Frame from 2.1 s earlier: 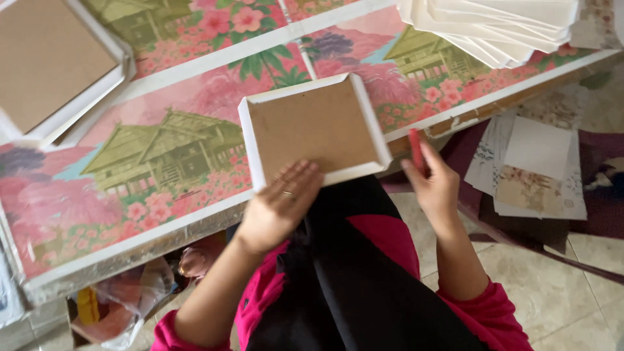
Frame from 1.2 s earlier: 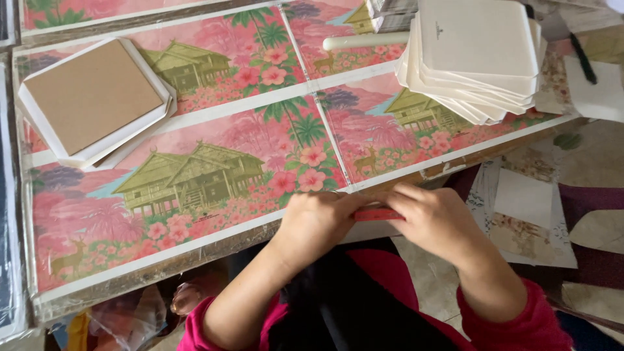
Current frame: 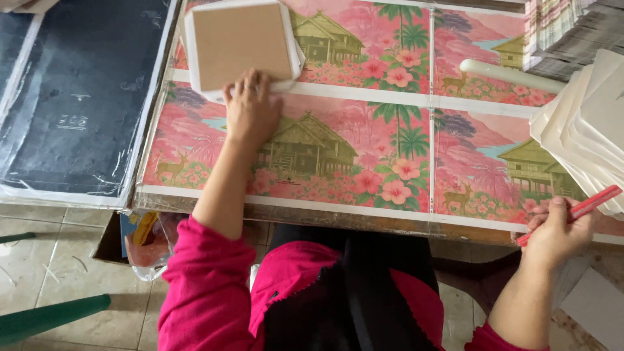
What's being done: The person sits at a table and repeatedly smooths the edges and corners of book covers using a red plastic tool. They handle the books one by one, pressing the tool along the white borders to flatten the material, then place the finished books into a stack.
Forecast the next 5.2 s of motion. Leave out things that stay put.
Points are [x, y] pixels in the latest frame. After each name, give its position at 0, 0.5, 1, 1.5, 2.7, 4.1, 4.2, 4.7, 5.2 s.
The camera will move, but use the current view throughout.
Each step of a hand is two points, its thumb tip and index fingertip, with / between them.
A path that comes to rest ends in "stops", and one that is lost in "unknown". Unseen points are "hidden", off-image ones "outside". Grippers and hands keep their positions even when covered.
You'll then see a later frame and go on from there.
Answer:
red plastic tool: [575, 213] [562, 208] [503, 268] hidden [489, 233] [430, 207] [490, 218] [443, 248] [401, 274]
white-bordered book cover: [241, 47] [327, 181] [467, 154] [438, 199] [406, 173] [410, 163] [412, 165] [434, 208] [421, 193]
left hand: [281, 101]/[268, 78] [309, 214]/[308, 216] [378, 185]/[377, 181] [476, 236]/[487, 227] [415, 241]/[452, 214] [374, 199]/[379, 189] [361, 187]/[367, 180] [452, 223]/[470, 206] [454, 207]/[472, 197]
right hand: [559, 202]/[561, 204] [548, 200]/[548, 204] [487, 268]/[490, 259] [425, 262]/[432, 252] [484, 253]/[489, 227] [432, 235]/[435, 215] [484, 242]/[490, 223] [446, 276]/[448, 276] [385, 273]/[391, 261]

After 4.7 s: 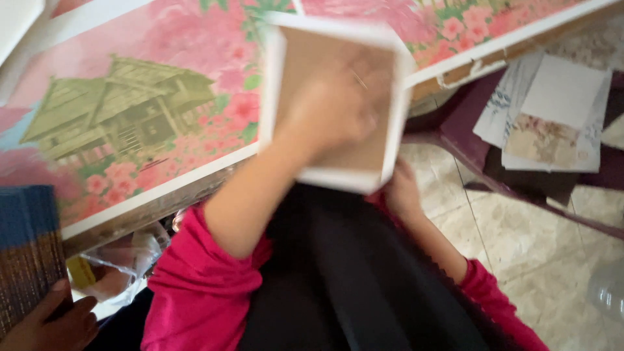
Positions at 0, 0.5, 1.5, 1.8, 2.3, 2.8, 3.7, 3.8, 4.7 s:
red plastic tool: [371, 138] [344, 184] [381, 100] [307, 154] [405, 75] [418, 75] outside [452, 28] [448, 33]
white-bordered book cover: [334, 102] [312, 91] [287, 66] [283, 70] [283, 66] [148, 58] outside stops
white-bordered book cover: [14, 20] [14, 20] [14, 20] [14, 20] [14, 20] [14, 20] [14, 20] [14, 20] outside
left hand: [368, 106]/[381, 70] [362, 84]/[378, 58] [316, 134]/[305, 98] [270, 140]/[273, 116] [298, 128]/[282, 111] [118, 117]/[109, 98] [262, 124]/[265, 107] [229, 112]/[230, 92] outside
right hand: [392, 159]/[395, 157] [326, 193]/[328, 177] [383, 127]/[382, 95] [329, 169]/[318, 142] [402, 108]/[403, 81] [419, 101]/[426, 71] outside [418, 27]/[425, 18] [420, 44]/[418, 41]

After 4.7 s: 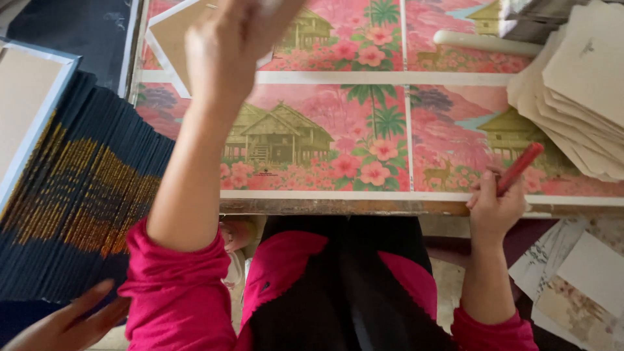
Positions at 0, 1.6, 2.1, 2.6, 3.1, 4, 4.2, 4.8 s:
red plastic tool: [513, 174] [495, 210] [452, 199] [452, 194] [498, 204] [469, 243] [377, 260] [449, 197]
white-bordered book cover: [268, 20] [402, 151] [406, 139] [402, 150] [408, 152] [401, 200] [396, 168] [388, 149]
left hand: [264, 14]/[248, 20] [429, 205]/[454, 186] [411, 189]/[425, 169] [371, 177]/[383, 167] [363, 181]/[368, 168] [441, 218]/[467, 202] [449, 193]/[462, 173] [409, 187]/[444, 176]
right hand: [489, 173]/[488, 171] [491, 229]/[494, 209] [448, 220]/[454, 194] [438, 210]/[445, 188] [496, 216]/[505, 199] [430, 233]/[466, 222] [359, 260]/[374, 234] [440, 215]/[449, 190]

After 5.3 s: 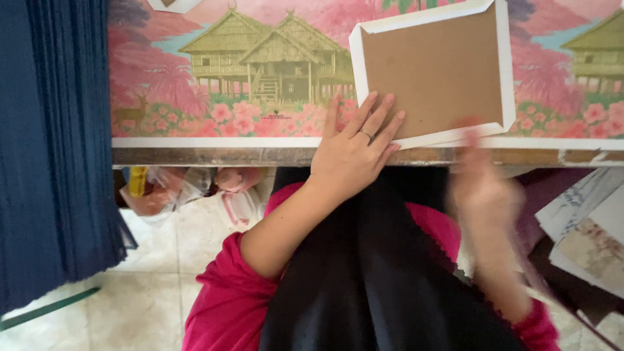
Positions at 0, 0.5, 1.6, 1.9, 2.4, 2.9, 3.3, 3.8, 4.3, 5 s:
red plastic tool: [471, 138] [406, 155] [616, 198] [489, 191] outside [571, 144] [562, 177] [569, 197] [581, 191] [601, 183]
white-bordered book cover: [432, 74] [436, 79] [452, 116] [437, 218] outside hidden hidden hidden hidden hidden
white-bordered book cover: [174, 4] [174, 4] [174, 4] [174, 4] outside [354, 101] [402, 83] [499, 23] [498, 120] [477, 99]
left hand: [398, 144]/[403, 115] [406, 127]/[403, 115] [371, 124]/[375, 102] [447, 171]/[439, 170] [219, 14]/outside [384, 164]/[387, 112] [360, 128]/[373, 117] [363, 100]/[367, 88] [530, 163]/[555, 135] [497, 163]/[531, 121]
right hand: [461, 163]/[471, 137] [421, 172]/[424, 146] [560, 181]/[572, 170] [492, 192]/[505, 186] outside [551, 129]/[546, 123] [545, 167]/[542, 161] [565, 194]/[564, 166] [470, 190]/[497, 175] [572, 194]/[586, 172]

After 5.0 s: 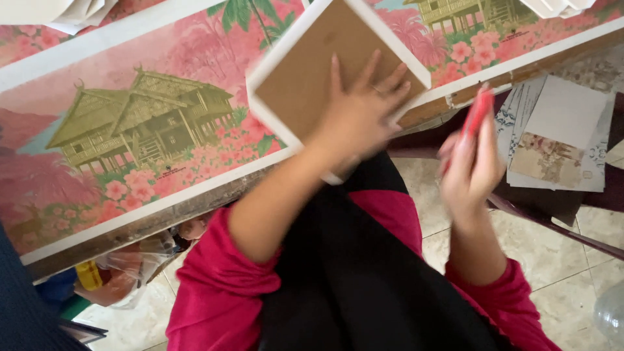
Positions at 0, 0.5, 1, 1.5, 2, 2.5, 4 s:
red plastic tool: [475, 119] [386, 126] [359, 133] [368, 170] [376, 169] [385, 169] [354, 150]
white-bordered book cover: [338, 86] [325, 76] [319, 77] [311, 104] [349, 120] [353, 91] [342, 88]
left hand: [394, 130]/[405, 82] [362, 145]/[385, 89] [325, 83]/[338, 71] [349, 176]/[339, 141] [402, 167]/[409, 127] [397, 132]/[418, 112] [347, 112]/[357, 89]
right hand: [456, 139]/[461, 113] [399, 140]/[399, 112] [371, 150]/[361, 113] [369, 187]/[366, 176] [391, 168]/[383, 175] [361, 172]/[374, 155] [365, 161]/[362, 129]

